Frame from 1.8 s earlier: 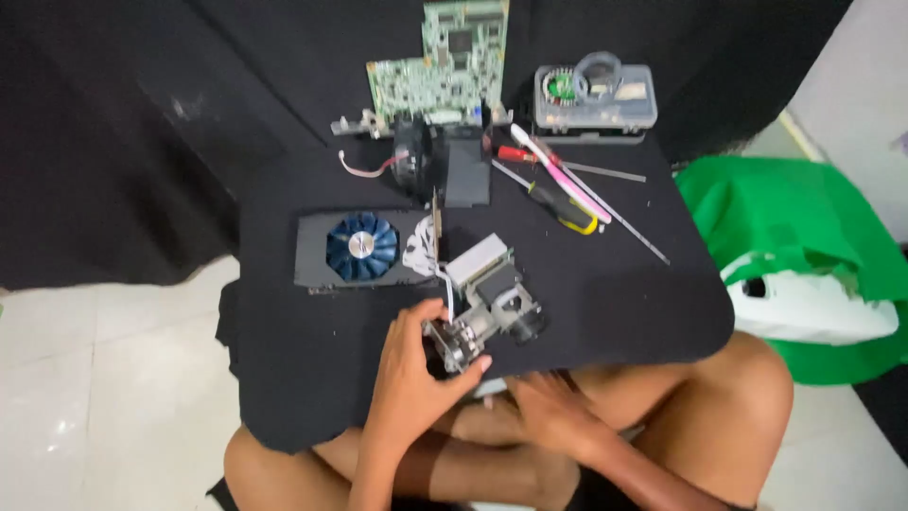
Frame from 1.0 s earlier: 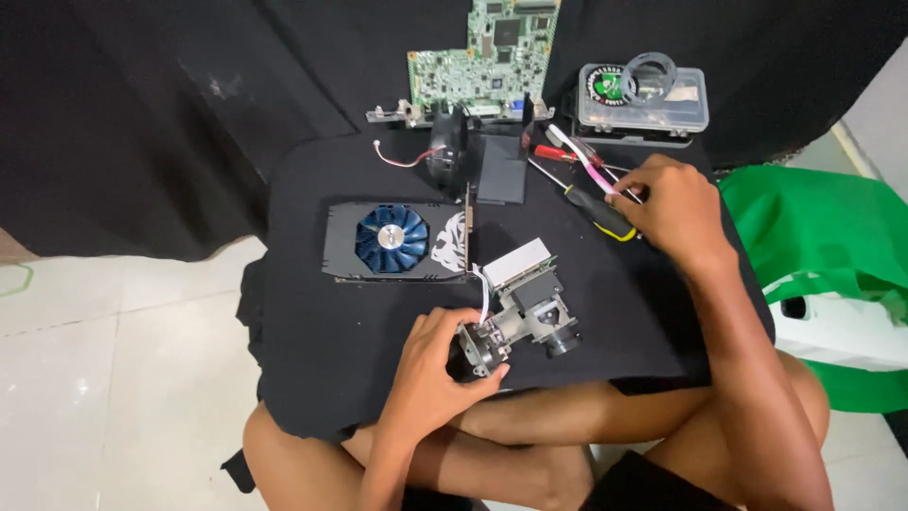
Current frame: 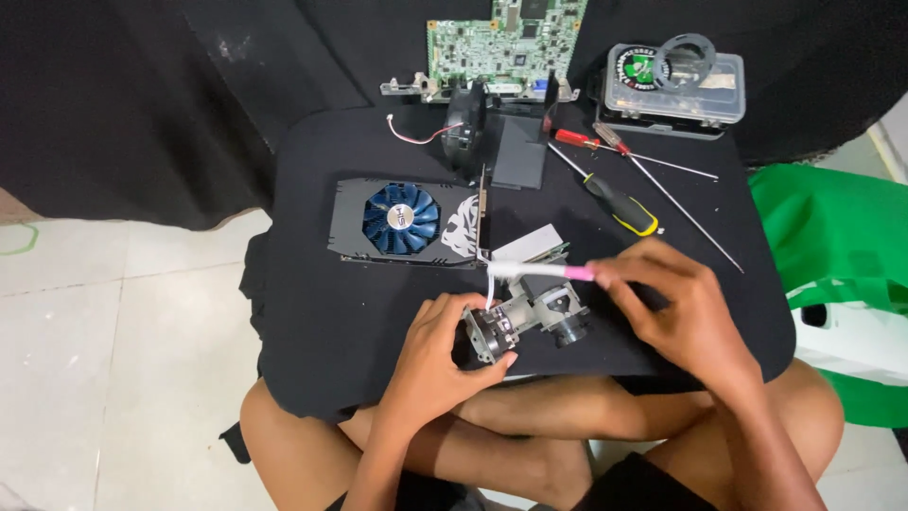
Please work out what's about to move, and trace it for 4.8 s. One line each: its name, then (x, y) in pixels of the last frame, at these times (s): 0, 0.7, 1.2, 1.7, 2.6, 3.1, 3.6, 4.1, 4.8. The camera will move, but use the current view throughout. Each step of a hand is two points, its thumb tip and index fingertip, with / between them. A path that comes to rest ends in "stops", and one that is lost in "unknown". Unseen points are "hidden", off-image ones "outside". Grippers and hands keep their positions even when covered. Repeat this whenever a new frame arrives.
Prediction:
pink and white toothbrush: (575, 273) (604, 272) (632, 246) (643, 243) (682, 233) (621, 238) (613, 246) (593, 255) (637, 243)
right hand: (609, 283)/(593, 272) (631, 283)/(623, 271) (659, 261)/(646, 243) (666, 252)/(657, 239) (695, 241)/(691, 226) (623, 247)/(623, 238) (619, 250)/(618, 242) (598, 262)/(598, 246) (650, 248)/(650, 244)

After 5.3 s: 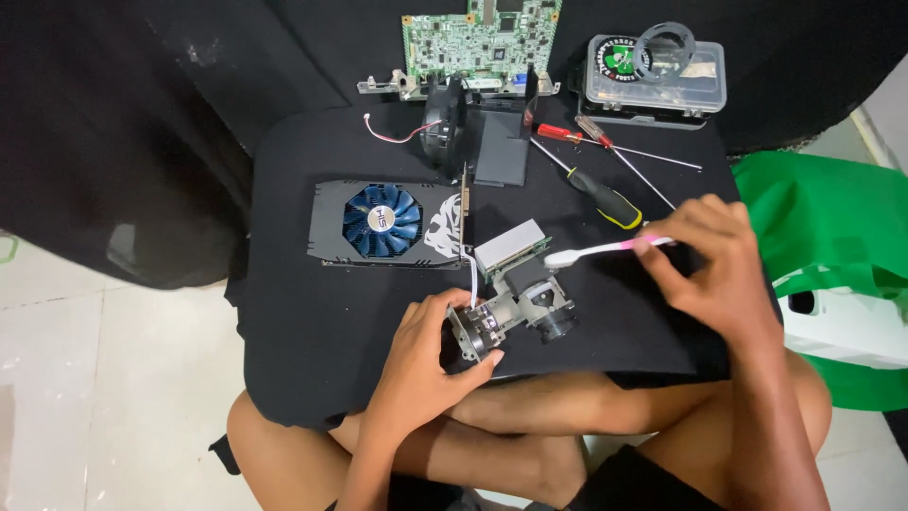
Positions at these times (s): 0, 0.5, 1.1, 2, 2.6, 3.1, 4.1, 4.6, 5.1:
pink and white toothbrush: (630, 244) (621, 248) (634, 244) (586, 271) (593, 269) stops
left hand: (493, 361)/(470, 298) (493, 360)/(468, 295) (494, 354)/(458, 278) (494, 354)/(460, 277) (492, 354)/(460, 279) (494, 354)/(462, 282) (493, 353)/(463, 281) (491, 352)/(461, 276) (497, 355)/(456, 269)
right hand: (642, 250)/(641, 249) (633, 256)/(627, 246) (642, 249)/(641, 244) (600, 273)/(595, 267) (607, 269)/(604, 262) (605, 271)/(602, 261) (610, 270)/(605, 262) (616, 274)/(614, 269) (611, 276)/(614, 259)

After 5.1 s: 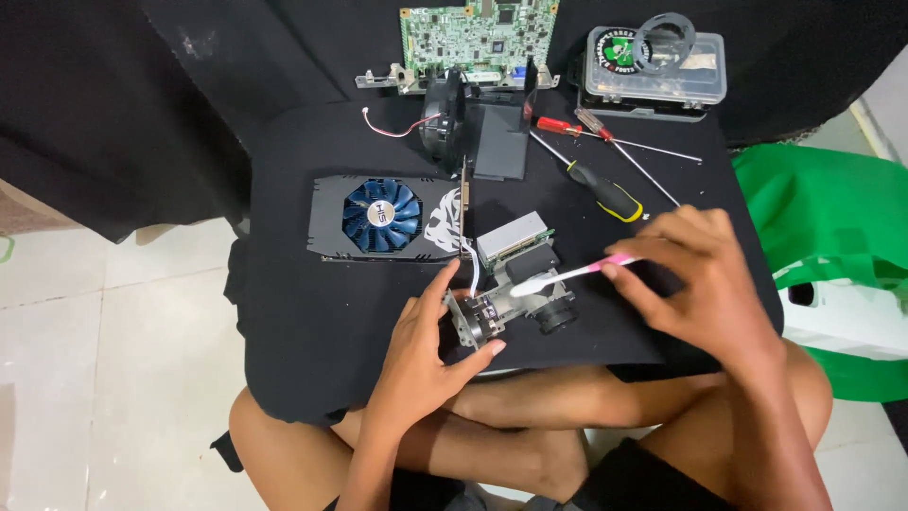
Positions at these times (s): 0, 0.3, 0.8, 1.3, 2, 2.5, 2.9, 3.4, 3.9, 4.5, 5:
pink and white toothbrush: (596, 267) (615, 327) (546, 374) (547, 367) (550, 354) (542, 345) (559, 356) (545, 350) (546, 342) (545, 363) (549, 365)
left hand: (497, 350)/(456, 264) (500, 351)/(469, 283) (497, 348)/(468, 280) (496, 341)/(465, 280) (492, 342)/(467, 285) (491, 337)/(464, 284) (493, 338)/(464, 284) (493, 341)/(468, 284) (492, 340)/(467, 285) (497, 337)/(441, 262) (496, 339)/(454, 272)
right hand: (610, 271)/(614, 254) (663, 358)/(648, 328) (575, 418)/(556, 384) (574, 416)/(560, 387) (572, 397)/(559, 370) (563, 391)/(549, 365) (586, 400)/(570, 373) (577, 395)/(560, 378) (574, 393)/(545, 343) (567, 410)/(555, 374) (570, 403)/(558, 378)

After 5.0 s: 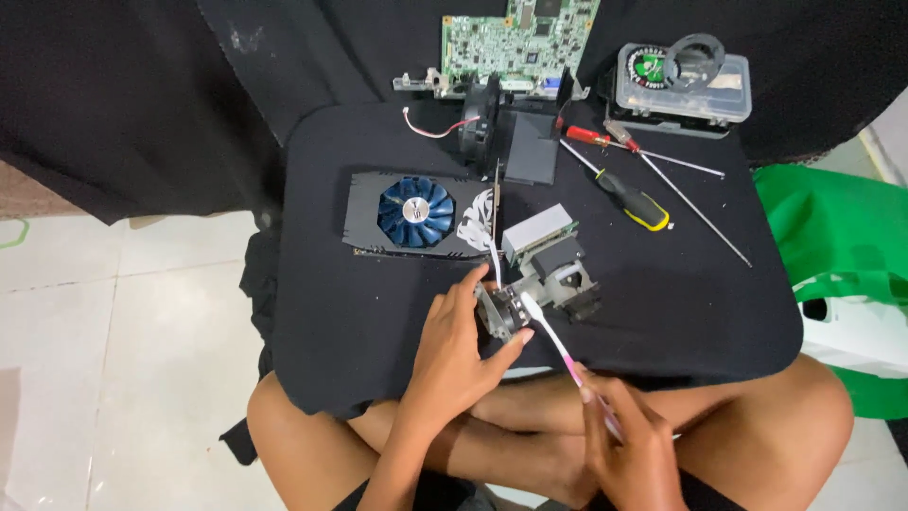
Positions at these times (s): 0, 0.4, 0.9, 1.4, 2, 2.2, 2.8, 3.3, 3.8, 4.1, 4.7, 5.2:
pink and white toothbrush: (572, 368) (556, 358) (540, 349) (549, 369) (560, 394) (547, 371) (543, 355) (558, 394) (579, 302) (596, 273) (601, 295) (596, 289)
projector lens assembly with heatsink: (536, 275) (538, 275) (541, 276) (541, 275) (541, 275) (541, 276) (543, 276) (542, 274) (556, 239) (562, 198) (573, 209) (573, 213)
left hand: (526, 338)/(485, 271) (520, 343)/(490, 274) (517, 341)/(492, 277) (514, 341)/(495, 278) (502, 344)/(494, 279) (506, 343)/(491, 278) (505, 344)/(489, 276) (501, 343)/(489, 271) (534, 292)/(507, 226) (549, 255)/(514, 191) (545, 268)/(534, 207) (542, 269)/(535, 211)
right hand: (592, 405)/(581, 381) (575, 393)/(559, 372) (557, 382)/(542, 361) (569, 410)/(555, 384) (577, 432)/(568, 417) (570, 412)/(560, 388) (564, 396)/(550, 373) (581, 437)/(570, 415) (601, 340)/(590, 323) (616, 306)/(605, 287) (624, 324)/(611, 321) (618, 319)/(600, 297)

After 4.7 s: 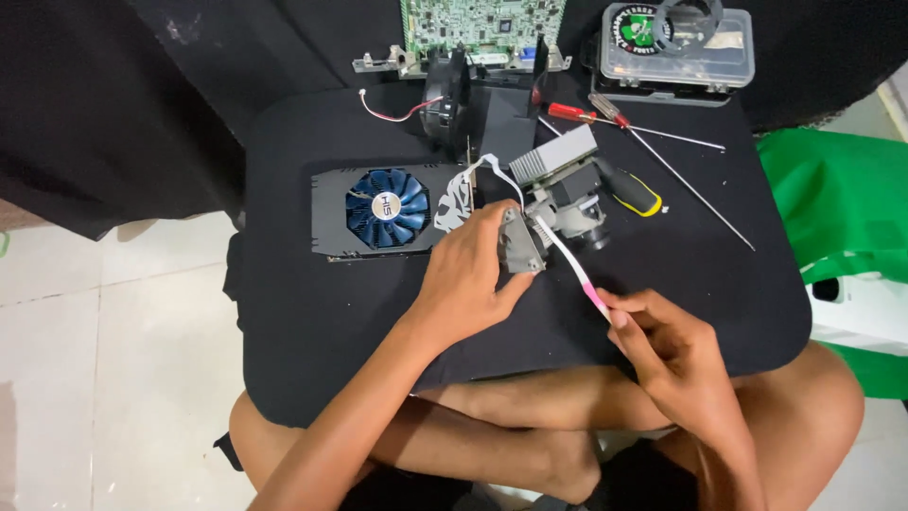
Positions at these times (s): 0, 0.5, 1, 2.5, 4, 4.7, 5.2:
pink and white toothbrush: (590, 291) (585, 284) (592, 295) (586, 286) (548, 302) (551, 315) (601, 330)
left hand: (529, 266)/(512, 203) (526, 268)/(514, 207) (519, 268)/(510, 210) (527, 264)/(518, 205) (551, 277)/(508, 206) (553, 271)/(510, 207) (544, 277)/(522, 204)
right hand: (614, 321)/(601, 318) (609, 315)/(589, 292) (620, 325)/(603, 314) (599, 310)/(584, 291) (580, 352)/(568, 340) (577, 359)/(560, 317) (614, 376)/(617, 384)

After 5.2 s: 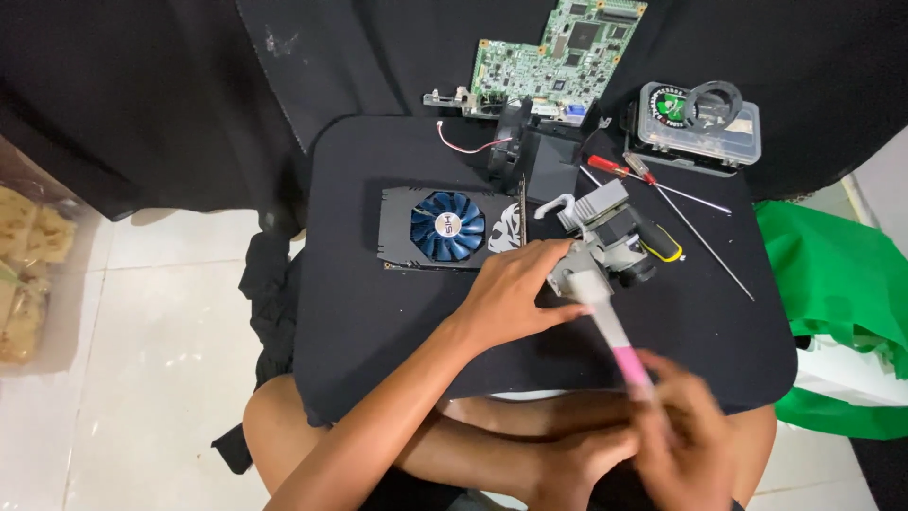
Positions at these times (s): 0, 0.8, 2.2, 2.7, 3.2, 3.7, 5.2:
pink and white toothbrush: (629, 362) (708, 380) (632, 387) (634, 390) (757, 410) (780, 410) (777, 410)
projector lens assembly with heatsink: (600, 240) (601, 257) (607, 258) (607, 257) (606, 255) (610, 252) (612, 248)
left hand: (584, 310)/(572, 243) (586, 320)/(592, 247) (592, 325)/(596, 258) (592, 325)/(598, 258) (597, 321)/(598, 252) (596, 309)/(593, 282) (596, 296)/(585, 275)
right hand: (639, 405)/(642, 412) (664, 358)/(674, 350) (619, 367)/(605, 347) (621, 373)/(605, 348) (715, 383)/(714, 387) (746, 382)/(731, 385) (739, 380)/(719, 383)

